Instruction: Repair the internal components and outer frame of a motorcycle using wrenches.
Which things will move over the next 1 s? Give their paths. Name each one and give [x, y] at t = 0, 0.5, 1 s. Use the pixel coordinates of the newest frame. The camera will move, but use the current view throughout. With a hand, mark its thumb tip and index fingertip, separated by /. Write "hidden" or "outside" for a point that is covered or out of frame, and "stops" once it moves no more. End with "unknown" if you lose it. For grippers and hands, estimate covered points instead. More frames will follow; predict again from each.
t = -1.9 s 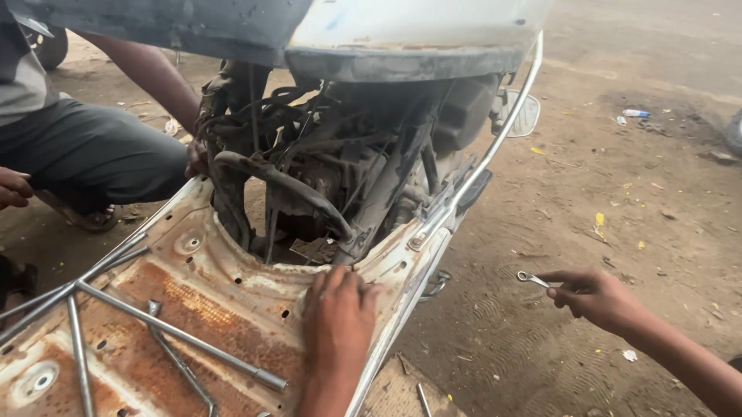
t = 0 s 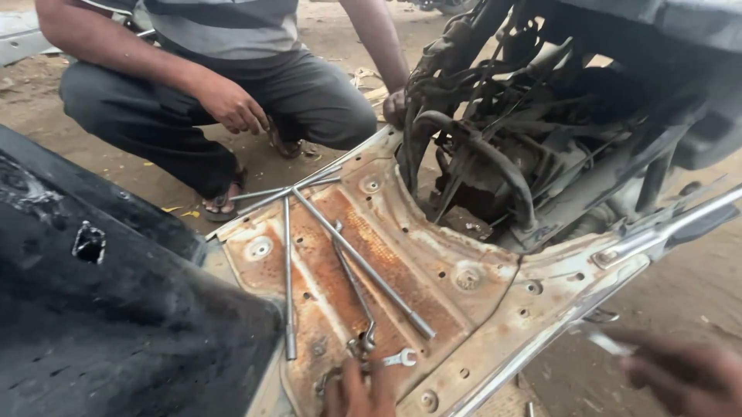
shiny double ring spanner: [614, 346] [453, 283] [468, 279]
right hand: [630, 366]/[618, 339] [465, 305]/[448, 273] [419, 353]/[417, 342]

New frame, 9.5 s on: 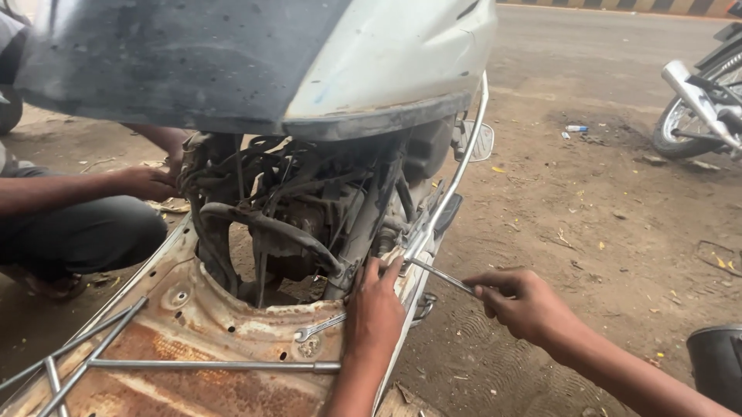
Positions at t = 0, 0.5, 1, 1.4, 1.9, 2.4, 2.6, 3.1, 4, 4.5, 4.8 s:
offset double ring spanner: [452, 281] [446, 285] [444, 284] [450, 271] [451, 263] [429, 236] [437, 247] [449, 283] [431, 266] [432, 273] [430, 257]
left hand: [384, 294]/[396, 260] [383, 294]/[393, 269] [381, 294]/[389, 269] [382, 298]/[390, 272] [374, 299]/[378, 269] [378, 300]/[387, 272] stops
right hand: [476, 292]/[465, 286] [470, 299]/[462, 296] [467, 295]/[457, 285] [476, 272]/[453, 269] [472, 262]/[462, 255] [424, 214]/[433, 213] [416, 256]/[421, 251] [409, 276]/[410, 271] [415, 272]/[414, 265] [404, 269]/[406, 270] [408, 265]/[398, 258]

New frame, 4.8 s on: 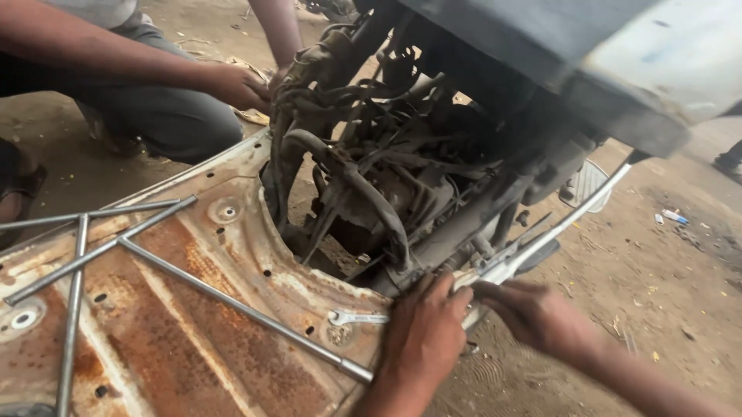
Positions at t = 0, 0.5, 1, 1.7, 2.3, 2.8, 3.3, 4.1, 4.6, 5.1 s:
offset double ring spanner: [516, 303] [508, 306] [519, 306] [538, 306] [525, 299] [508, 311] [518, 321] [528, 351] [538, 337] [537, 289]
left hand: [454, 311]/[463, 294] [446, 314]/[468, 286] [450, 321]/[465, 288] [456, 320]/[465, 293] [452, 324]/[464, 291] [445, 332]/[462, 290] [450, 326]/[469, 288] [453, 318]/[468, 298] [458, 316]/[475, 294] [456, 308]/[478, 282]
right hand: [486, 299]/[476, 285] [487, 298]/[486, 290] [486, 311]/[479, 300] [489, 301]/[473, 281] [494, 291]/[477, 274] [484, 303]/[472, 285] [484, 305]/[483, 295] [488, 300]/[503, 334] [497, 296]/[513, 331] [503, 287]/[510, 299]

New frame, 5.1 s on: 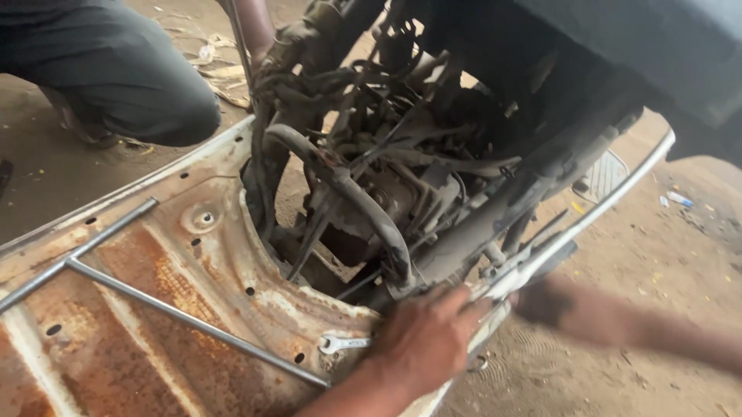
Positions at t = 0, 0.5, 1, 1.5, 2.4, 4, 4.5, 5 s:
shiny double ring spanner: [47, 377] [47, 377] [47, 377] [47, 377] [47, 377] [47, 377] [47, 377] [253, 309]
offset double ring spanner: [545, 301] [547, 281] [530, 359] [534, 299] [545, 355] hidden [309, 354] [309, 354]
left hand: [457, 324]/[482, 296] [459, 330]/[479, 298] [459, 323]/[474, 302] [449, 322]/[467, 307] [453, 327]/[474, 300] [620, 211]/[575, 234] unknown
right hand: [509, 300]/[514, 309] [514, 301]/[514, 305] [490, 302]/[502, 346] [502, 296]/[502, 311] [503, 306]/[516, 340] [419, 318]/[412, 301] [13, 412]/[33, 379] [297, 387]/[293, 381]

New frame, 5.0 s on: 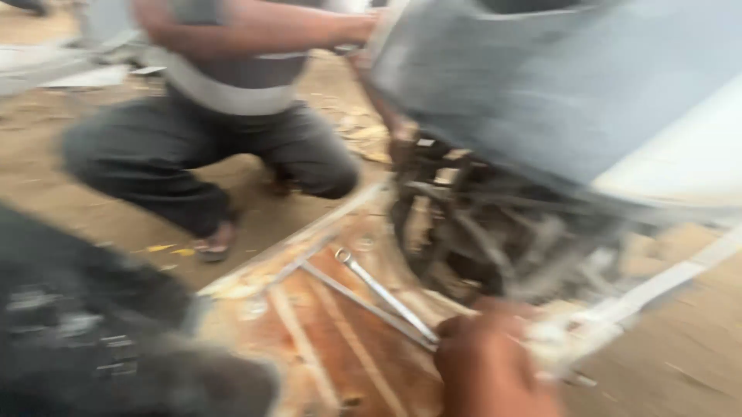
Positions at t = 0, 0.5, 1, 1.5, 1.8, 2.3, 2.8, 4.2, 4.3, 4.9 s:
shiny double ring spanner: [392, 300] [547, 383] [578, 389] [553, 345] [564, 347] [605, 321] [572, 347] [608, 333] [613, 322] hidden
left hand: [559, 368]/[562, 335] [582, 406]/[573, 386] outside [562, 298]/[559, 291] [538, 316]/[569, 314] [537, 305]/[565, 306] [555, 315]/[577, 316] [556, 306]/[556, 302] [558, 306]/[558, 302] [540, 233]/[532, 234]
right hand: [431, 346]/[427, 345] [669, 404]/[633, 384] outside/[619, 384] [591, 348]/[569, 351] [596, 339]/[581, 344] [617, 331]/[592, 312] [600, 360]/[595, 334] [615, 345]/[587, 315] [630, 331]/[593, 314] [438, 355]/[434, 335]

